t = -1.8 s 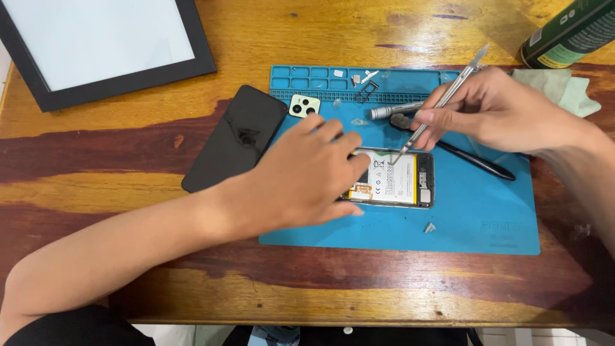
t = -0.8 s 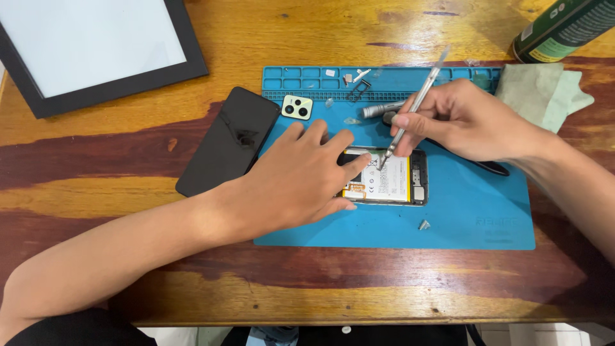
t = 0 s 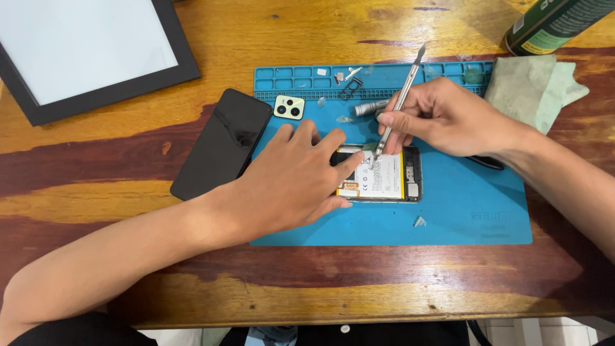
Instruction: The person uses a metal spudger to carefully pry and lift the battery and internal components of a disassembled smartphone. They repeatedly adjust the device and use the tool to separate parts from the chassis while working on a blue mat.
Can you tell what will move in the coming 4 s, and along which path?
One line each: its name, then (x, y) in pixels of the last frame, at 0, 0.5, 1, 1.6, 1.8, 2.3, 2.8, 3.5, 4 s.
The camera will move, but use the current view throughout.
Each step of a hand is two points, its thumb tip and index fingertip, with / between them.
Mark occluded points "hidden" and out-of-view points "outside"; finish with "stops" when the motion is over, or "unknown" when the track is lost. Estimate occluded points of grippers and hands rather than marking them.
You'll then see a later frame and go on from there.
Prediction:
metal spudger: (400, 104) (404, 90) stops
left hand: (344, 207)/(356, 156) (354, 170)/(360, 168) (364, 169)/(352, 171) (358, 172)/(356, 168) (356, 170)/(358, 167) (364, 172)/(355, 174) (359, 171)/(354, 168) (358, 173)/(360, 170) (361, 170)/(359, 171)
right hand: (385, 120)/(381, 134) (399, 81)/(393, 107) (401, 75)/(393, 102) (400, 77)/(392, 102) stops

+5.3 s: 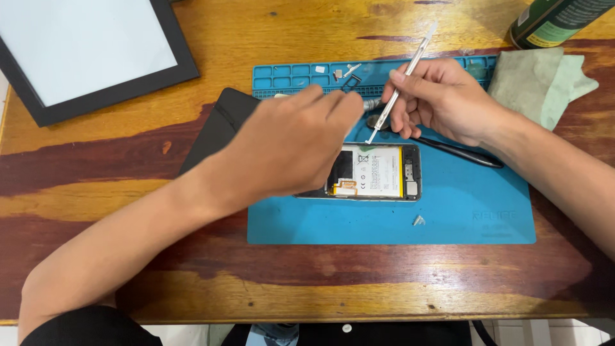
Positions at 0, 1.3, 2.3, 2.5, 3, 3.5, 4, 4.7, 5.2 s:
metal spudger: (404, 82) (400, 99) (393, 103) (387, 94) (370, 91) (390, 88) (401, 87) (398, 96) (404, 82)
opened smartphone with exposed battery: (357, 171) (350, 171) (350, 171) (349, 170) (347, 168) stops
left hand: (336, 136)/(338, 118) (321, 219)/(344, 171) (332, 207)/(334, 169) (322, 198)/(303, 188) (315, 184)/(304, 183) (329, 203)/(327, 176) (339, 204)/(334, 140) (350, 199)/(319, 150) (331, 167)/(328, 164)
right hand: (398, 73)/(390, 100) (389, 96)/(386, 121) (383, 98)/(380, 126) (374, 101)/(375, 127) (356, 105)/(365, 129) (373, 99)/(374, 120) (390, 90)/(381, 111) (387, 102)/(377, 118) (394, 78)/(383, 100)

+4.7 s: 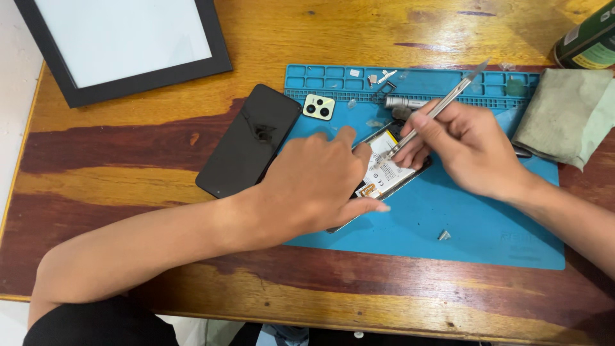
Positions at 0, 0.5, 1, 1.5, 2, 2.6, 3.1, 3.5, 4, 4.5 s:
metal spudger: (434, 111) (442, 97) (443, 96) (438, 97) (435, 99) (430, 104) (432, 106) (430, 112) (434, 105) (434, 120)
silver precision screwdriver: (410, 104) (410, 104) (410, 104) (410, 104) (410, 104) (410, 104) (415, 95) (433, 87) (433, 79) (433, 79)
left hand: (376, 213)/(348, 160) (359, 178)/(357, 175) (365, 174)/(354, 174) (351, 180)/(351, 176) (369, 146)/(361, 143) (337, 122)/(349, 117) (359, 192)/(349, 142) (359, 224)/(369, 138) (358, 221)/(365, 142) (336, 203)/(384, 161)
right hand: (422, 117)/(409, 132) (432, 93)/(417, 114) (436, 91)/(420, 111) (430, 97)/(412, 116) (427, 97)/(412, 117) (425, 100)/(411, 120) (425, 111)/(416, 132) (422, 119)/(415, 139) (426, 106)/(419, 131) (422, 130)/(412, 143)

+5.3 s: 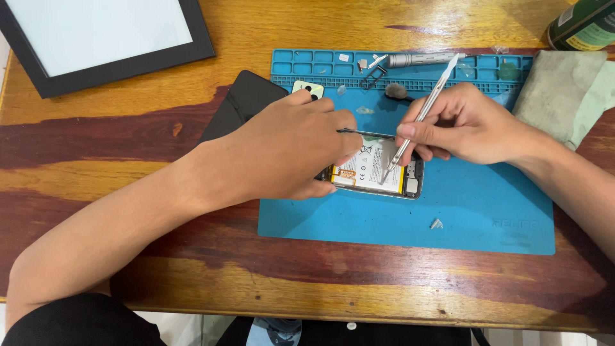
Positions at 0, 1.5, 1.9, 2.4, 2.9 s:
left hand: (326, 192)/(344, 154) (336, 186)/(327, 188) stops
right hand: (407, 127)/(395, 140) (399, 138)/(396, 149) (394, 140)/(393, 149) (393, 137)/(392, 146) (394, 134)/(393, 145)

